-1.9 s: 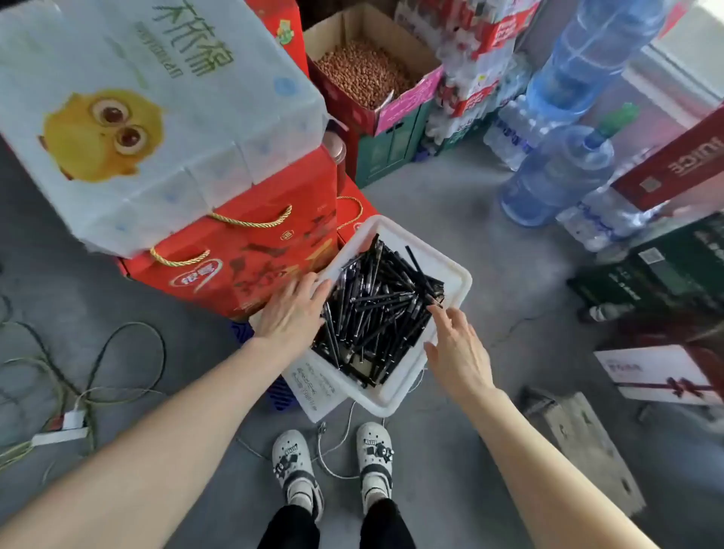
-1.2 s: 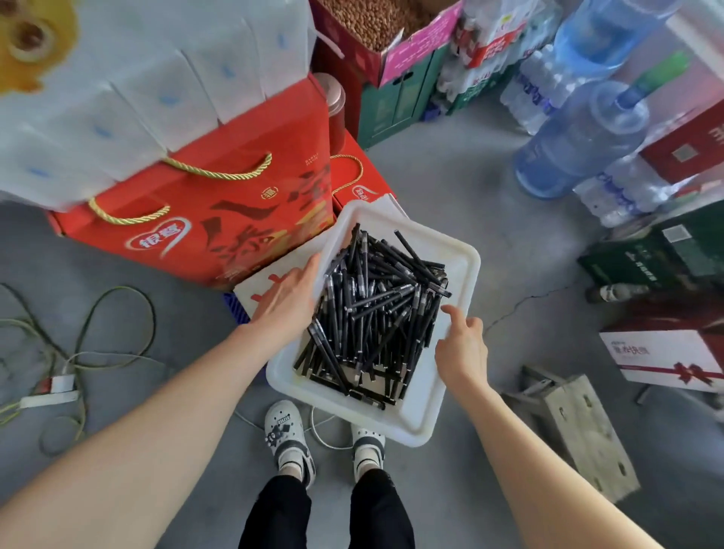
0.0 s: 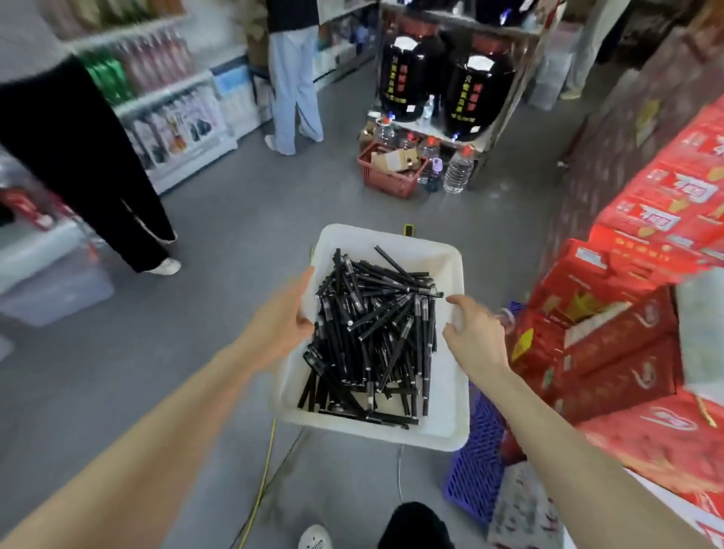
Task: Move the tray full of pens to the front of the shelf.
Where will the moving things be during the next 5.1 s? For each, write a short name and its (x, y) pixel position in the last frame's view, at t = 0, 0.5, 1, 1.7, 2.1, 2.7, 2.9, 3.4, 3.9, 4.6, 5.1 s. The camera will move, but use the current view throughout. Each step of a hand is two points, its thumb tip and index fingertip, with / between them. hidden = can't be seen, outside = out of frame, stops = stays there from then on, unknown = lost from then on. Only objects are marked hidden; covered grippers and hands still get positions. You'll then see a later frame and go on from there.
white plastic tray of pens: (373, 335) (301, 179) (289, 91) (278, 29) (303, 10) outside outside outside outside outside outside
left hand: (303, 322)/(311, 265) (245, 182)/(242, 139) (247, 99)/(242, 65) (251, 37)/(252, 13) (278, 21)/outside (280, 1)/outside outside outside outside outside outside
right hand: (453, 329)/(449, 300) (368, 175)/(361, 156) (343, 91)/(337, 77) (327, 46)/(326, 35) (344, 24)/(341, 14) (338, 6)/outside outside outside outside outside outside

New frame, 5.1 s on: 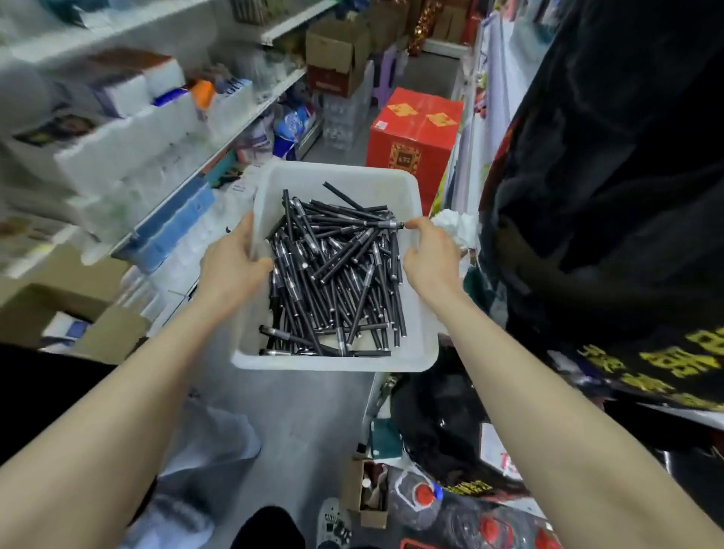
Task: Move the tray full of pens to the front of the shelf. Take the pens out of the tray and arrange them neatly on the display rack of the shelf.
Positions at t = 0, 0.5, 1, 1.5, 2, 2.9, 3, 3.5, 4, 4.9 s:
white plastic tray of pens: (335, 267) (327, 177) (370, 99) (418, 104) (424, 124) (420, 128) stops
black gel pen: hidden hidden hidden hidden hidden hidden hidden (493, 17) (535, 1) (543, 22)
left hand: (263, 252)/(248, 203) (277, 157)/(270, 118) (332, 76)/(333, 46) (387, 76)/(387, 61) (414, 66)/(425, 53) (439, 68)/(438, 70) (443, 68)/(441, 71) (503, 12)/(513, 11) (516, 37)/(540, 28) (518, 40)/(536, 39)
right hand: (421, 253)/(407, 222) (392, 173)/(386, 149) (422, 103)/(421, 86) (455, 96)/(451, 84) (464, 92)/(459, 89) (447, 93)/(448, 92) (448, 93)/(449, 92) (497, 10)/(498, 14) outside (539, 21)/(543, 24)

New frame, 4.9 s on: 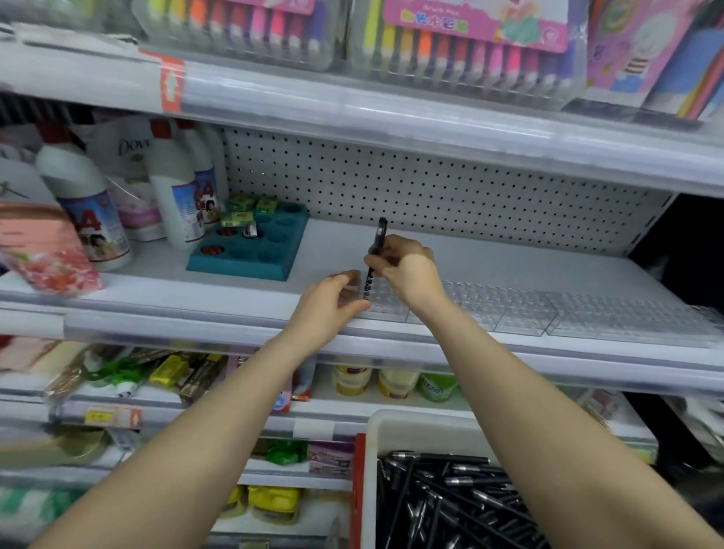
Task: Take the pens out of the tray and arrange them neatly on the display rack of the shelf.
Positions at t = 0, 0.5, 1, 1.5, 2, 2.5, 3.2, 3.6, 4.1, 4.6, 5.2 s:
black gel pen: hidden hidden hidden (444, 471) (461, 267) (409, 231) (383, 258) stops
left hand: (369, 302)/(354, 274) (394, 408)/(409, 386) (388, 452)/(398, 409) (394, 447)/(404, 408) (383, 309)/(359, 258) (377, 302)/(361, 269) (373, 301)/(360, 269) (374, 303)/(359, 263) (399, 417)/(409, 386) (377, 454)/(392, 408) (382, 320)/(362, 281)
right hand: (368, 259)/(372, 256) (432, 353)/(427, 345) (422, 491)/(397, 475) (459, 470)/(453, 460) (448, 288)/(443, 297) (399, 247)/(396, 249) (376, 268)/(384, 262) (378, 268)/(383, 272) (440, 391)/(433, 384) (430, 488)/(431, 475) (455, 277)/(459, 286)

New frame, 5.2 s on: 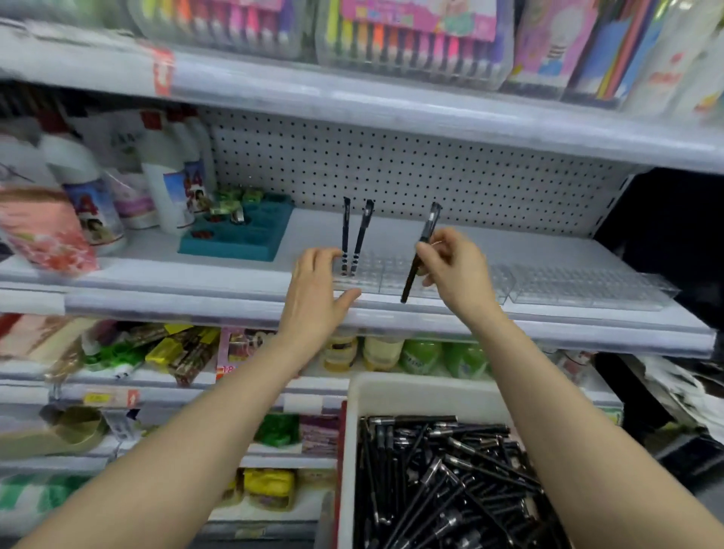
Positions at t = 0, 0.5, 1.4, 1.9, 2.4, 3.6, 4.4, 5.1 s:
black gel pen: (421, 252) (383, 219) (368, 235) stops
black gel pen: hidden hidden hidden hidden (441, 385) (378, 237) stops
left hand: (358, 288)/(339, 253) (364, 271)/(337, 243) (397, 376)/(405, 353) (396, 403)/(410, 376) (420, 387)/(419, 378) (349, 291)/(362, 265) (383, 423)/(396, 378) (439, 398)/(428, 389)
right hand: (420, 244)/(425, 252) (385, 217)/(386, 218) (435, 340)/(430, 335) (438, 430)/(431, 419) (442, 391)/(434, 381) (378, 245)/(381, 246) (443, 410)/(427, 406) (471, 388)/(464, 380)

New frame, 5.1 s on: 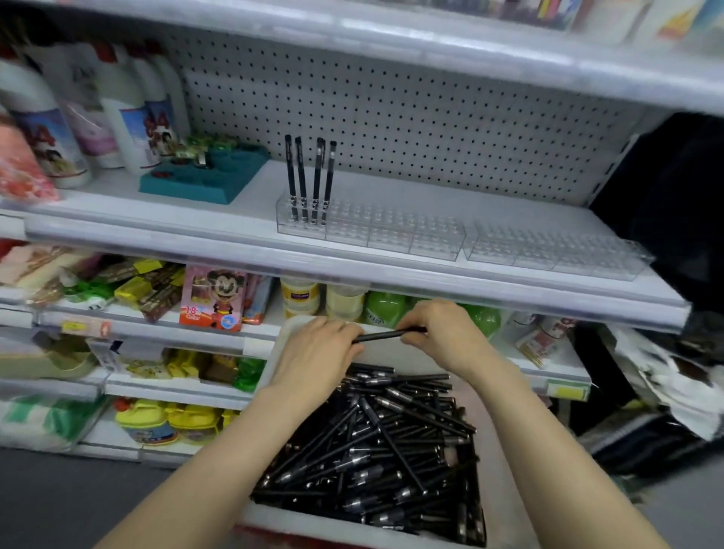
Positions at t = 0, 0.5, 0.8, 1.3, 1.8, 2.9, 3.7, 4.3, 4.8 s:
black gel pen: (388, 335) (391, 240) (372, 157) (338, 185) stops
black gel pen: hidden hidden hidden hidden hidden (390, 364) (360, 165) (351, 187) (351, 187)
left hand: (365, 342)/(360, 335) (337, 234)/(333, 199) (320, 221)/(324, 201) (314, 227)/(324, 206) (327, 260)/(335, 240) (331, 352)/(344, 323) (324, 228)/(328, 206) (320, 237)/(328, 205) (358, 344)/(367, 317)
right hand: (399, 335)/(395, 328) (386, 242)/(383, 231) (375, 155)/(371, 160) (339, 185)/(339, 189) (363, 210)/(362, 198) (376, 338)/(377, 336) (371, 143)/(369, 140) (363, 178)/(364, 170) (398, 329)/(392, 326)

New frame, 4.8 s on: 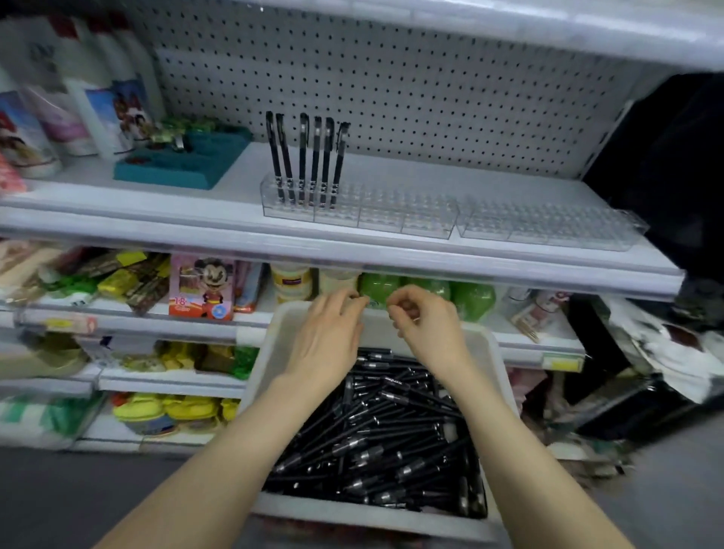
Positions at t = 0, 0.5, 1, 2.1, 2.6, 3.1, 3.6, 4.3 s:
black gel pen: hidden (381, 369) (390, 201) (349, 167) stops
black gel pen: hidden hidden hidden hidden hidden hidden (384, 332) (411, 133)
left hand: (352, 328)/(361, 300) (349, 339)/(362, 310) (335, 262)/(347, 235) (313, 222)/(322, 188) (338, 305)/(346, 284) (333, 334)/(345, 306) (378, 326)/(373, 321) (339, 205)/(335, 173)
right hand: (393, 311)/(387, 308) (389, 379)/(387, 373) (393, 189)/(398, 176) (349, 163)/(350, 159) (382, 254)/(375, 249) (376, 396)/(366, 389) (398, 338)/(392, 331) (416, 131)/(416, 134)

